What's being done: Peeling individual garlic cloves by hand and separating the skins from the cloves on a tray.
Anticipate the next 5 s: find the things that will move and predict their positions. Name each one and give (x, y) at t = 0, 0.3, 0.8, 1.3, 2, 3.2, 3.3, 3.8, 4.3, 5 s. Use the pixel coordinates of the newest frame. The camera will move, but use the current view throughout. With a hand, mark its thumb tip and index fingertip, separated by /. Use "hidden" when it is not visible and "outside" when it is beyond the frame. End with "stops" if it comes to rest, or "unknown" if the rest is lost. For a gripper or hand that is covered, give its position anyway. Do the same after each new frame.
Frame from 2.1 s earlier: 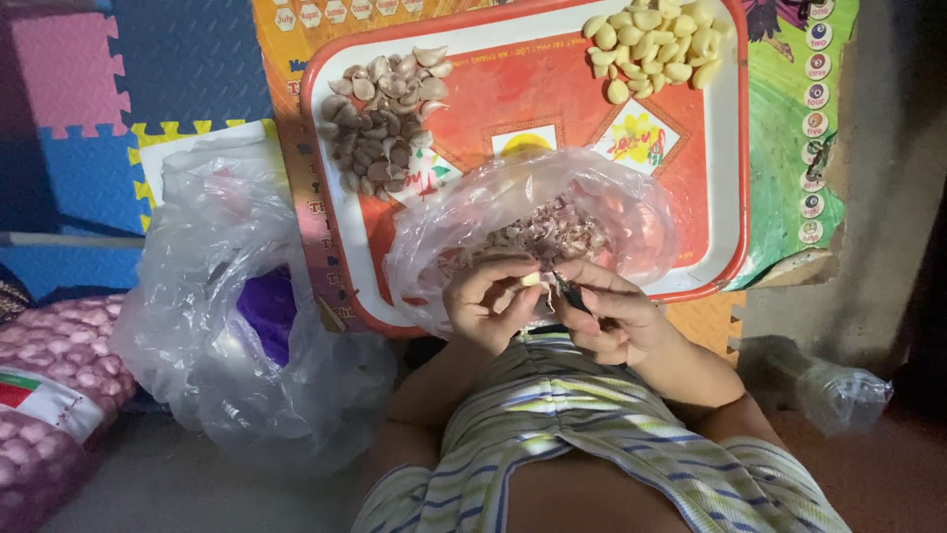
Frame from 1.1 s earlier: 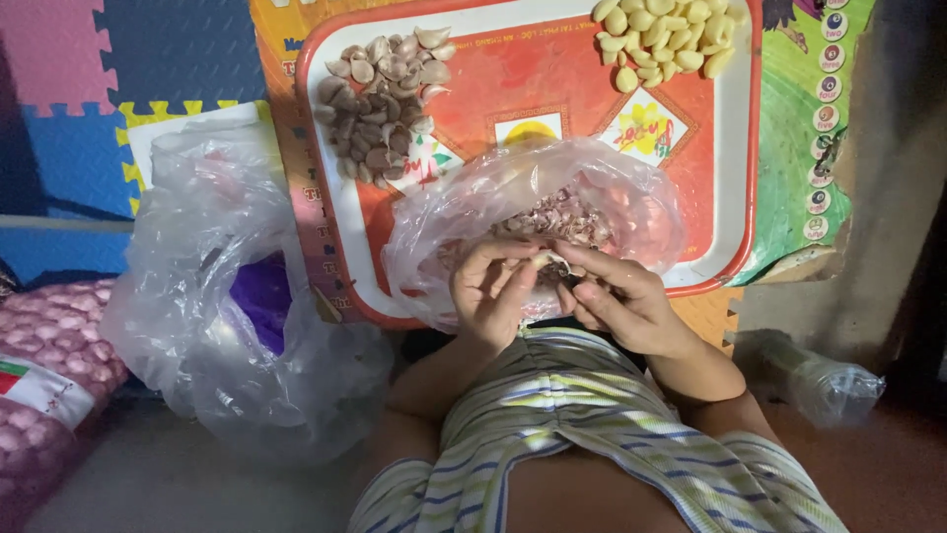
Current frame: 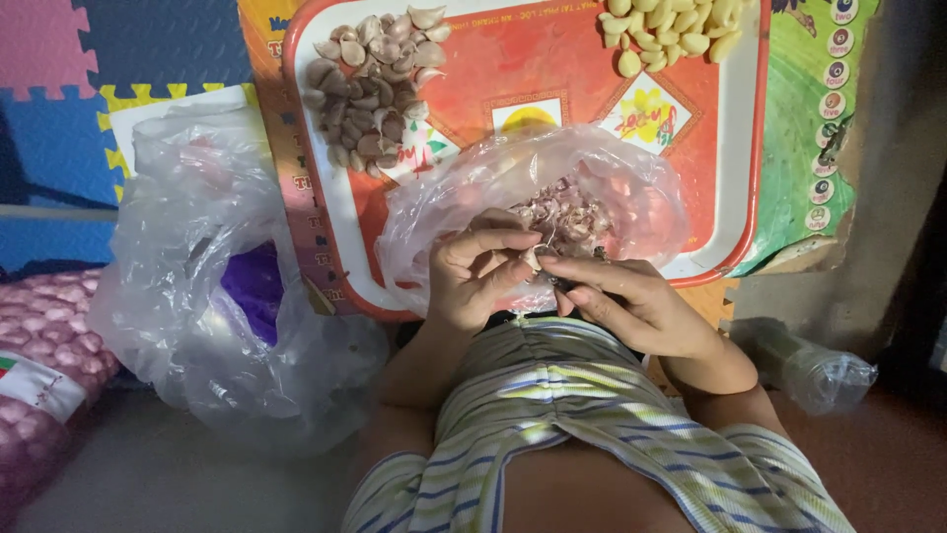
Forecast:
garlic clove: (531, 259) (532, 259) (537, 267) (540, 280) (544, 256) (542, 246) (544, 247) (545, 240) (546, 240) (553, 233)
small black-handled knife: (565, 286) (565, 291) (568, 284) (580, 292) (588, 277) (572, 262) (572, 261) (573, 259) (572, 256) (577, 248)
left hand: (530, 268)/(535, 236) (525, 270)/(529, 238) (540, 281)/(540, 238) (534, 284)/(541, 253) (539, 255)/(539, 237) (553, 256)/(547, 235) (546, 249)/(546, 236) (547, 245)/(548, 240) (551, 241)/(551, 248) (553, 242)/(551, 234)
right hand: (580, 290)/(546, 262) (580, 293)/(545, 266) (585, 290)/(553, 263) (599, 288)/(563, 266) (604, 286)/(588, 234) (588, 272)/(563, 237) (585, 271)/(558, 239) (588, 268)/(566, 239) (590, 267)/(567, 238) (587, 256)/(563, 226)

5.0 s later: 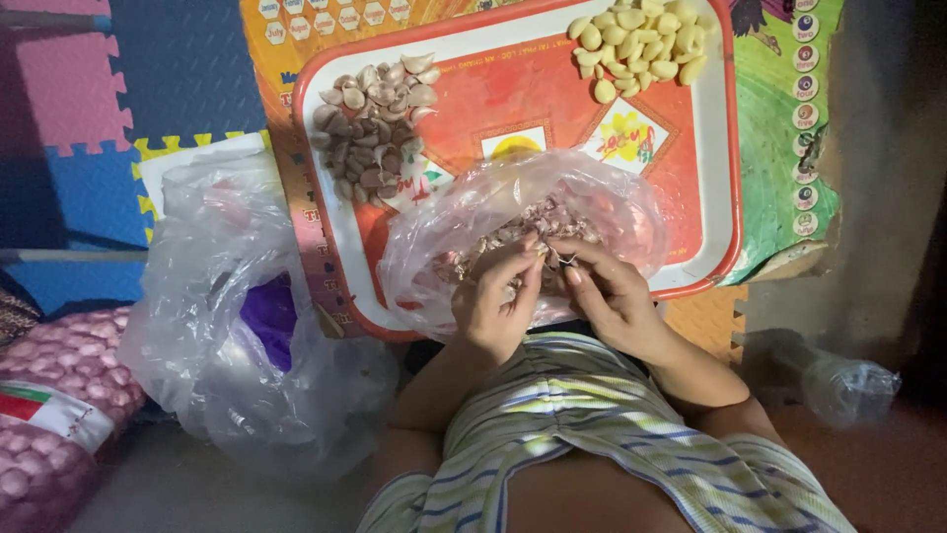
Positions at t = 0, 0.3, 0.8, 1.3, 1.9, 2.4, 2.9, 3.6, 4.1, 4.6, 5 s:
garlic clove: (540, 249) (536, 260) (541, 260) (538, 277) (524, 276) (528, 268) (534, 275) (535, 268) (538, 261) (531, 270) (531, 279)
small black-handled knife: (565, 262) (575, 279) (579, 284) (580, 295) (592, 294) (569, 287) (565, 290) (563, 288) (572, 286) (570, 292) (582, 301)
left hand: (542, 258)/(537, 249) (539, 273)/(522, 245) (533, 269)/(541, 251) (545, 283)/(552, 258) (513, 266)/(516, 255) (514, 264)/(517, 251) (521, 270)/(522, 259) (519, 269)/(522, 257) (522, 257)/(536, 241) (540, 277)/(544, 244) (525, 287)/(548, 263)
right hand: (575, 269)/(551, 243) (590, 277)/(560, 253) (597, 280)/(567, 253) (594, 289)/(566, 257) (610, 292)/(580, 260) (582, 298)/(558, 250) (585, 297)/(554, 275) (577, 298)/(549, 268) (588, 283)/(558, 255) (584, 290)/(554, 256) (597, 301)/(572, 265)

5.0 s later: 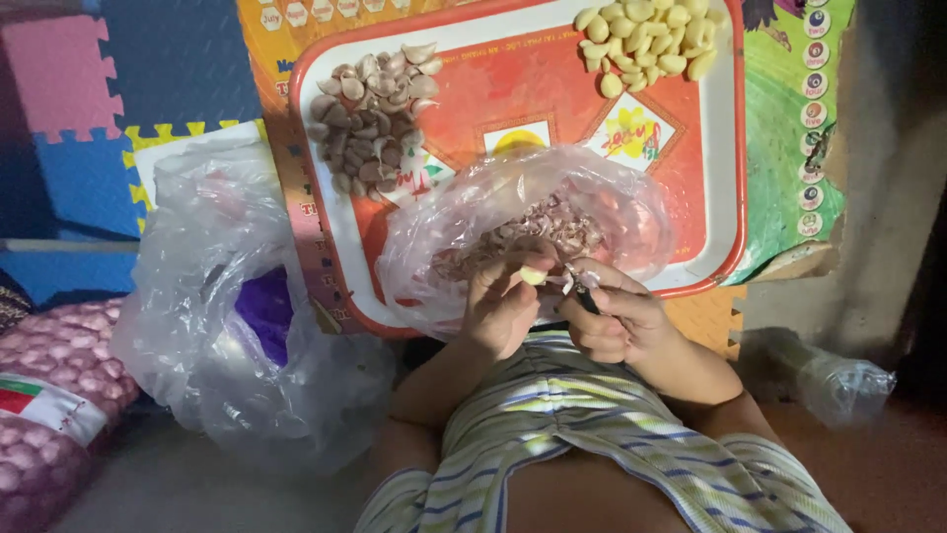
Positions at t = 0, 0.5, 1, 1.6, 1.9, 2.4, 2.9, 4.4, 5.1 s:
garlic clove: (533, 275) (529, 274) (524, 265) (526, 252) (539, 264) (541, 267) (541, 270) (534, 271) (540, 281)
small black-handled knife: (584, 298) (581, 295) (579, 279) (576, 289) (566, 284) (566, 283) (566, 287) (590, 285) (573, 290)
left hand: (527, 283)/(550, 259) (541, 294)/(541, 258) (541, 278)/(535, 245) (540, 263)/(538, 231) (545, 274)/(546, 241) (552, 278)/(556, 246) (552, 282)/(557, 247) (490, 279)/(517, 185) (551, 299)/(539, 256)
right hand: (600, 297)/(575, 260) (595, 305)/(573, 268) (594, 279)/(565, 230) (590, 295)/(560, 242) (582, 295)/(554, 258) (583, 291)/(552, 263) (584, 295)/(555, 265) (540, 275)/(562, 230) (580, 304)/(564, 264)

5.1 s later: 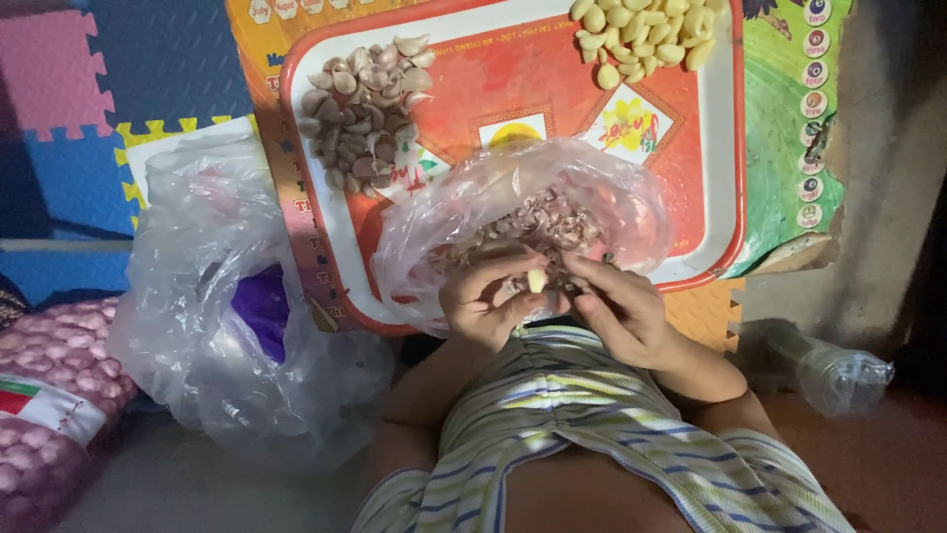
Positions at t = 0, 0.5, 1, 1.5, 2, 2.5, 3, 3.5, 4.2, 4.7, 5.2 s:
garlic clove: (537, 280) (542, 290) (544, 293) (545, 296) (537, 286) (546, 294) (549, 299) (547, 265) (536, 279) stops
small black-handled knife: (571, 289) (566, 305) (569, 308) (581, 302) (579, 297) (571, 309) (577, 307) (574, 290) (587, 277) (568, 289) (566, 294)
left hand: (549, 298)/(536, 254) (545, 298)/(541, 274) (540, 296)/(539, 279) (548, 297)/(551, 277) (538, 297)/(538, 272) (535, 293)/(538, 280) (542, 297)/(545, 283) (538, 286)/(540, 251) (525, 290)/(537, 264) (533, 280)/(535, 259) (528, 279)/(533, 262)
right hand: (578, 302)/(561, 262) (585, 308)/(555, 282) (585, 310)/(555, 288) (597, 293)/(567, 274) (598, 302)/(568, 263) (588, 316)/(559, 284) (600, 308)/(568, 290) (585, 295)/(560, 267) (606, 277)/(580, 248) (587, 297)/(559, 272) (582, 303)/(554, 274)

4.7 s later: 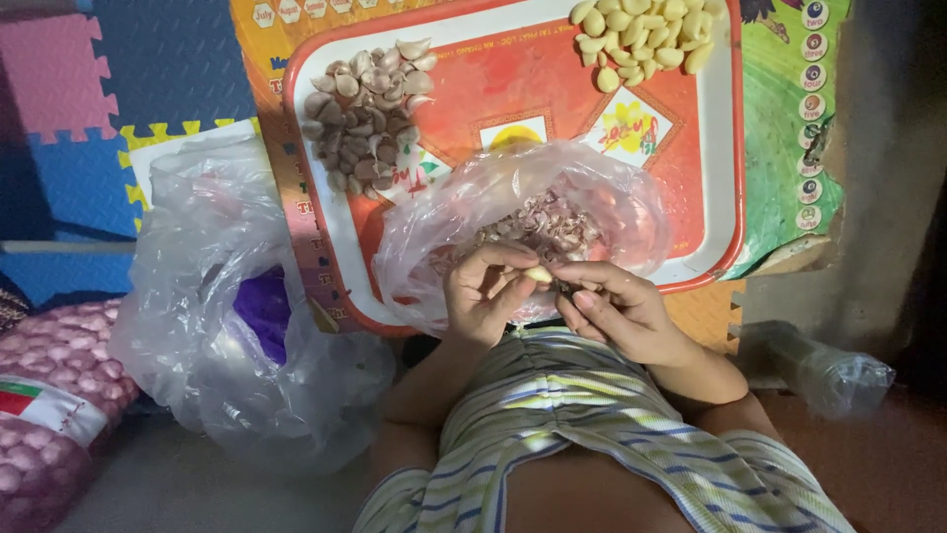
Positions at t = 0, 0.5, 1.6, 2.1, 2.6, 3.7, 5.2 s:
garlic clove: (537, 274) (535, 277) (544, 292) (545, 286) (542, 288) (538, 290) (523, 261)
small black-handled knife: (565, 290) (564, 295) (579, 280) (575, 298) (577, 298) (573, 301) (571, 266)
left hand: (531, 281)/(533, 261) (526, 280)/(531, 263) (533, 300)/(533, 276) (532, 298)/(534, 274) (532, 295)/(534, 277) (529, 300)/(535, 278) (506, 273)/(524, 242)
right hand: (585, 298)/(556, 273) (579, 303)/(551, 274) (593, 288)/(565, 261) (592, 306)/(563, 281) (593, 303)/(563, 281) (593, 304)/(565, 288) (588, 271)/(561, 232)

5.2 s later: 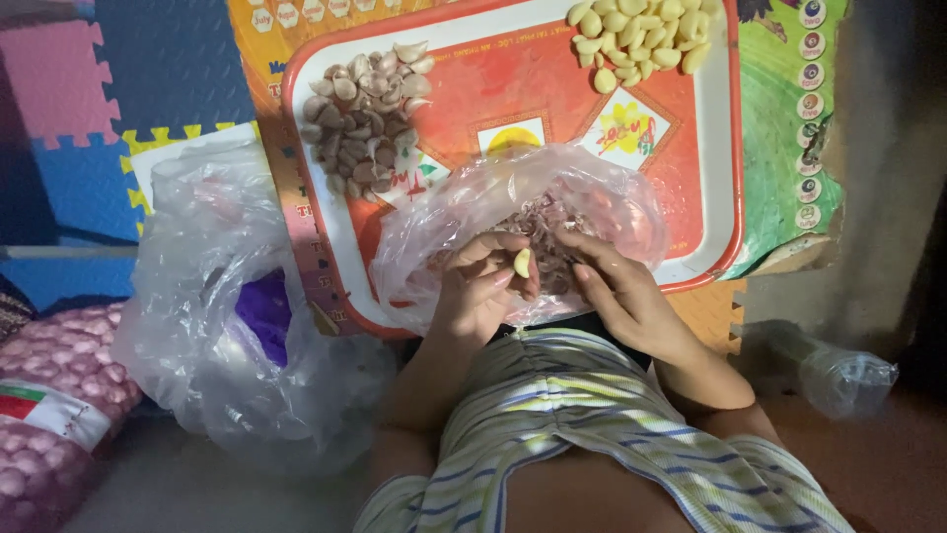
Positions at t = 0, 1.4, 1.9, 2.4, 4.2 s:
small black-handled knife: (570, 266) (549, 256) (548, 265) (574, 285) (598, 277)
left hand: (505, 274)/(523, 243) (401, 109)/(415, 94) (405, 130)/(410, 125) (507, 315)/(519, 294) unknown
right hand: (587, 271)/(560, 232) (551, 273)/(542, 241) (552, 286)/(535, 252) (553, 302)/(562, 291) (557, 277)/(558, 268)

